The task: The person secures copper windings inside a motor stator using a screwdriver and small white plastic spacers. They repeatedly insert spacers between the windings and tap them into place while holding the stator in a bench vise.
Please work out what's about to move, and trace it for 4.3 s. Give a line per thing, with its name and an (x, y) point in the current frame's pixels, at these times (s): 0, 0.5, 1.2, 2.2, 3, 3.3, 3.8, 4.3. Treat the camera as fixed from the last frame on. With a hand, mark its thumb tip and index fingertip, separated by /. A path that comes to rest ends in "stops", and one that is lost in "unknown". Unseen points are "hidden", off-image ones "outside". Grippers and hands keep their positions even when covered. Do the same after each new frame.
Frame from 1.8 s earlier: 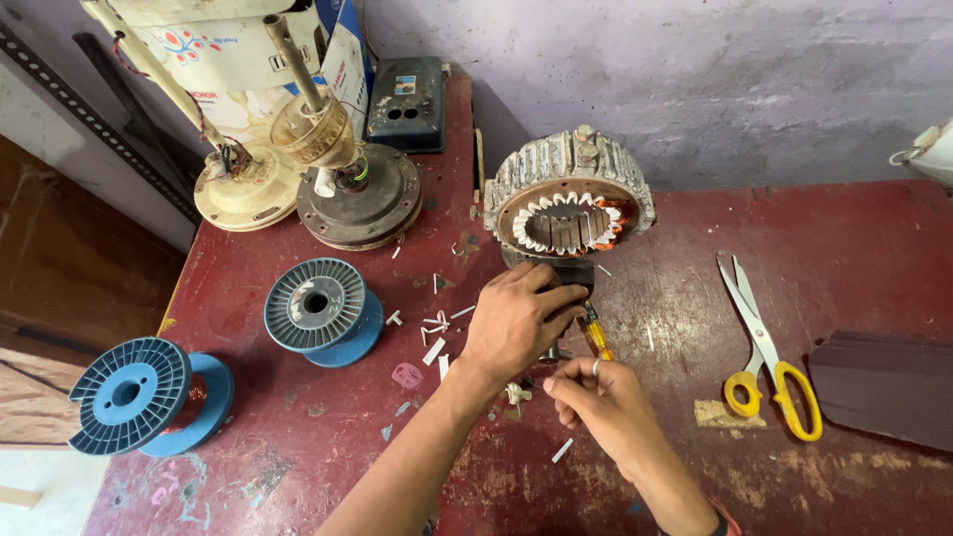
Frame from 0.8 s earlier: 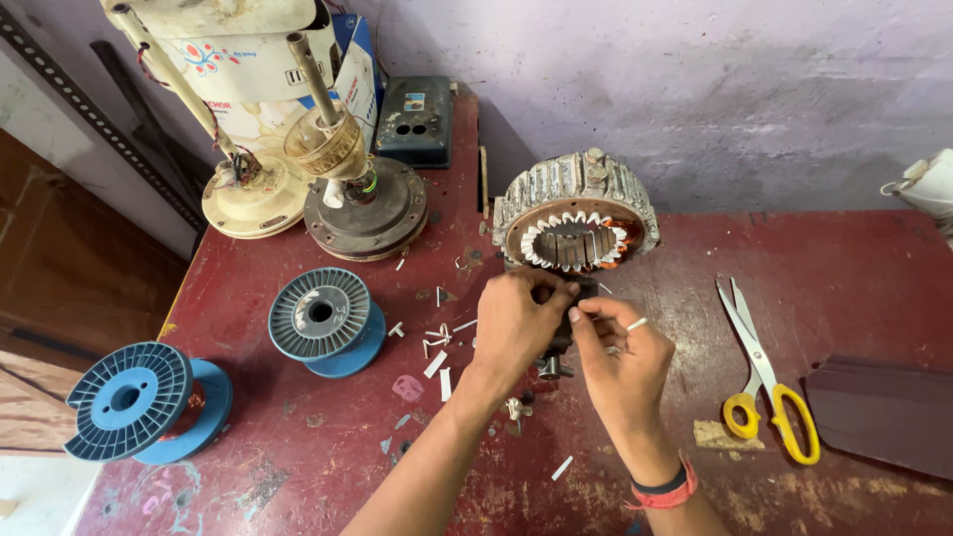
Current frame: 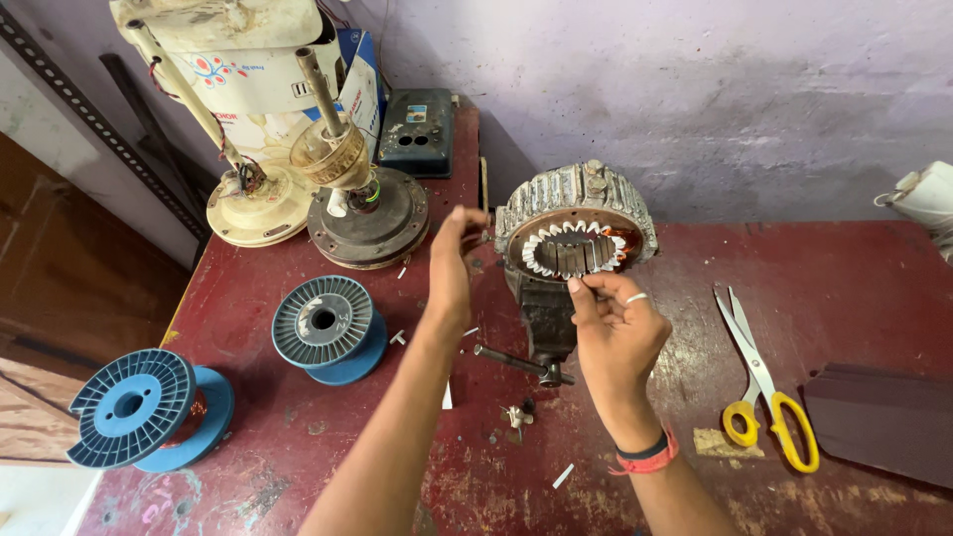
thin copper wire strand: (573, 277) (575, 259) (574, 278) (566, 279) (559, 281) (559, 282) (549, 334) (497, 398)
left hand: (454, 214)/(485, 222) (511, 164)/(558, 205) (532, 181)/(558, 190) (533, 168)/(530, 203) (518, 282)/(516, 208) (564, 271)/(544, 234) (470, 384)/(447, 340) (362, 348)/(351, 291)
right hand: (575, 284)/(584, 280) (576, 269)/(581, 269) (571, 289)/(581, 282) (560, 296)/(567, 275) (561, 290)/(563, 278) (561, 297)/(568, 283) (610, 373)/(606, 373) (500, 450)/(503, 452)

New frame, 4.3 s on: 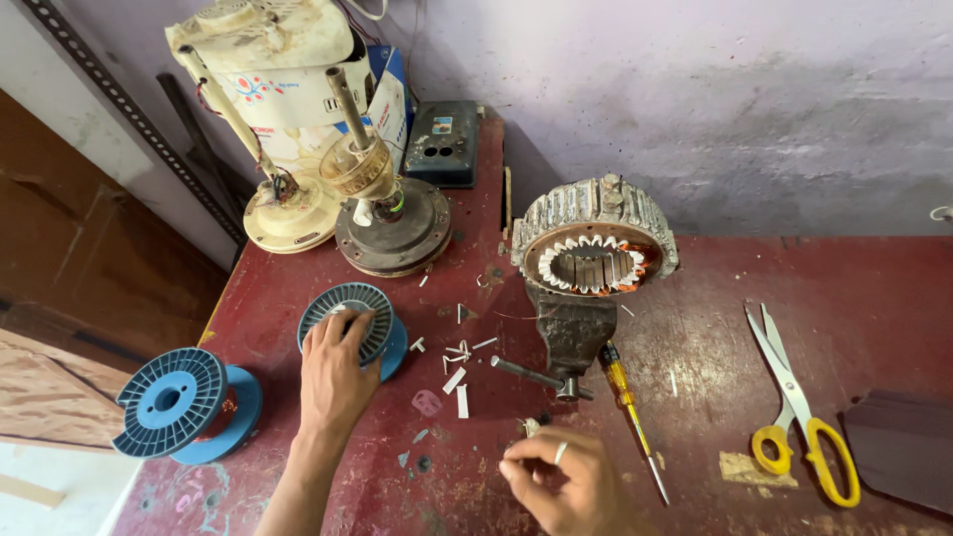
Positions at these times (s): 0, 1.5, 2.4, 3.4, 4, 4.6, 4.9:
blue wire spool with grey ribbed top: (353, 331) (357, 370) (297, 367) (331, 381) stops
thin copper wire strand: (509, 417) (589, 383) (549, 403) (593, 392) (649, 343) (623, 311) (621, 308)
left hand: (379, 360)/(370, 304) (303, 320)/(319, 294) (292, 354)/(276, 326) (556, 359)/(544, 359) (659, 351)/(625, 368) (619, 314)/(625, 344) (621, 306)/(624, 334)
right hand: (511, 470)/(513, 472) (813, 409)/(795, 420) (870, 435)/(854, 449) (638, 437)/(635, 428) (728, 220)/(702, 222) (691, 173)/(604, 200) (682, 176)/(604, 206)

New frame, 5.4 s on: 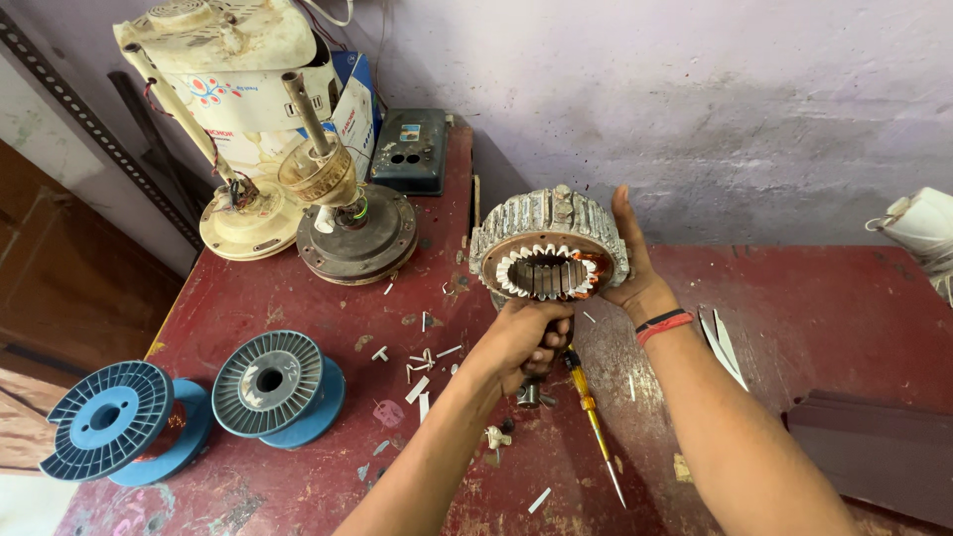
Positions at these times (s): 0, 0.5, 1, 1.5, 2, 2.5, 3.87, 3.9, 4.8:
thin copper wire strand: (566, 305) (561, 303) (551, 302) (558, 307) (527, 304) (537, 292) (549, 302) stops
left hand: (566, 308)/(557, 328) (559, 305)/(553, 327) (544, 301)/(549, 323) (554, 312)/(562, 340) (525, 305)/(524, 313) (539, 290)/(537, 323) (549, 304)/(530, 323) stops
right hand: (628, 190)/(559, 211) (626, 193)/(556, 211) (630, 198)/(556, 212) (631, 204)/(564, 212) (629, 204)/(562, 212) (628, 205)/(559, 214) (627, 239)/(580, 230) (628, 241)/(581, 231) (665, 267)/(589, 249)

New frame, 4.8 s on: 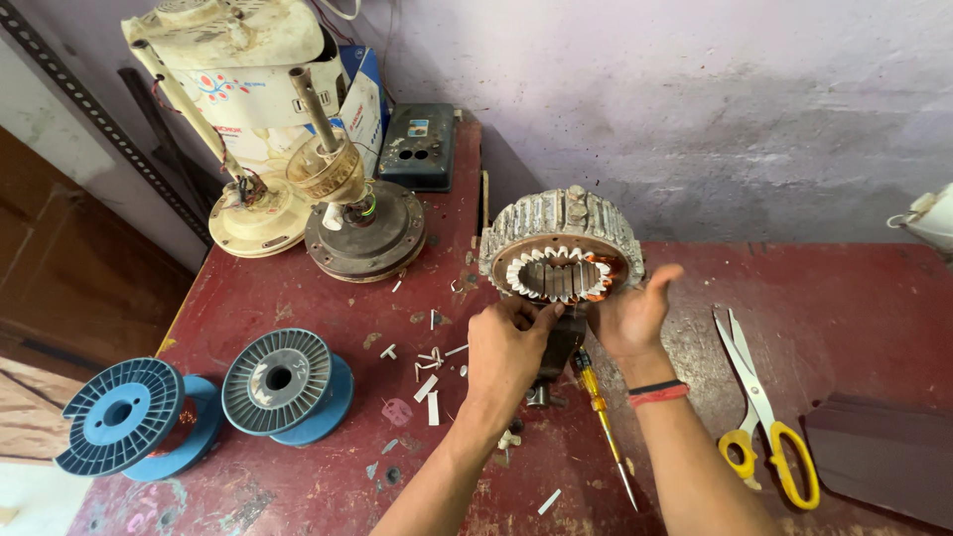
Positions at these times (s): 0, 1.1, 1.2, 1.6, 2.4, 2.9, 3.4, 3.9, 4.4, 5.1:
thin copper wire strand: (560, 304) (575, 359) (575, 367) (554, 413) (583, 340) (557, 398) (567, 362) (572, 387) (559, 313) (572, 331)
left hand: (558, 306)/(540, 324) (587, 378)/(569, 381) (585, 379)/(581, 392) (539, 463)/(515, 487) (583, 349)/(567, 355) (541, 432)/(549, 435) (566, 373)/(540, 357) (579, 417)/(576, 424) (528, 299)/(452, 236) (546, 307)/(542, 262)
right hand: (678, 267)/(599, 247) (556, 310)/(558, 274) (554, 311)/(557, 276) (556, 313)/(556, 280) (568, 308)/(562, 282) (566, 313)/(563, 283) (567, 310)/(564, 274) (567, 312)/(562, 272) (581, 313)/(581, 270) (577, 337)/(578, 336)

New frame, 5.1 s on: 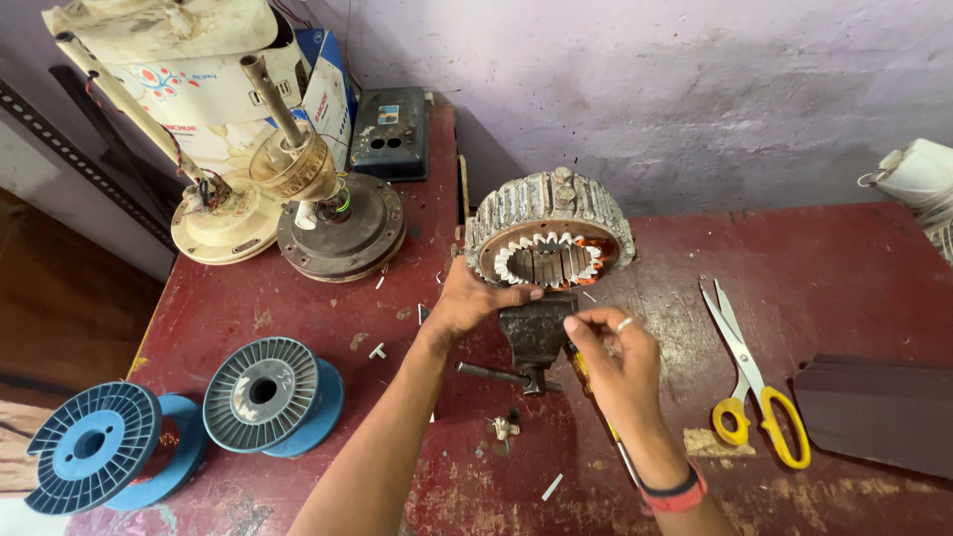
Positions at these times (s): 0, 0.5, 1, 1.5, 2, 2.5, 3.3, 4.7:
thin copper wire strand: (566, 320) (553, 396) (541, 409) (562, 385) (554, 320) (562, 306) (550, 299) (551, 275)
left hand: (538, 298)/(531, 251) (542, 307)/(532, 245) (573, 312)/(492, 249) (562, 314)/(499, 250) (496, 341)/(475, 300) (529, 317)/(527, 314) (532, 302)/(526, 304) (403, 205)/(451, 212)
right hand: (572, 326)/(572, 325) (546, 457)/(547, 464) (529, 464)/(534, 469) (566, 417)/(564, 409) (580, 304)/(582, 315) (588, 303)/(590, 311) (568, 308)/(578, 293) (552, 282)/(563, 279)

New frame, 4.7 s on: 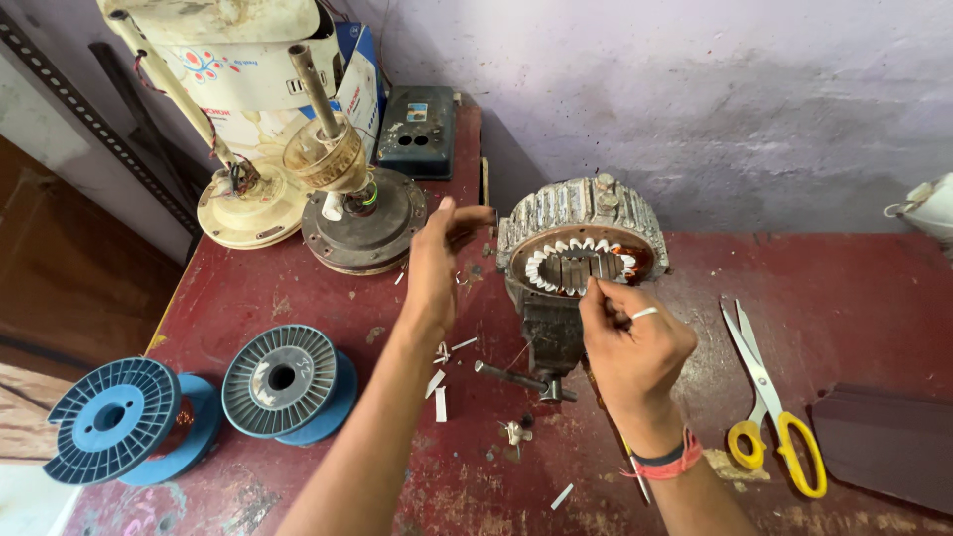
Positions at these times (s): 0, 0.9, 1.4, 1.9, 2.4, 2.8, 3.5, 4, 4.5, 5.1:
thin copper wire strand: (590, 278) (591, 292) (584, 300) (582, 301) (560, 297) (559, 299) (561, 300) (573, 302) (572, 307) (582, 319)
left hand: (443, 198)/(488, 209) (529, 178)/(552, 215) (518, 179)/(538, 213) (533, 183)/(555, 211) (529, 192)/(555, 202) (523, 202)/(546, 213) (544, 215)/(559, 220) (490, 226)/(533, 206) (565, 306)/(563, 258) (562, 302)/(560, 256)
right hand: (590, 285)/(603, 283) (590, 305)/(599, 296) (583, 311)/(594, 301) (581, 314)/(590, 304) (560, 312)/(566, 298) (563, 312)/(567, 301) (564, 311)/(568, 302) (569, 317)/(581, 302) (574, 318)/(584, 303) (584, 338)/(589, 326)

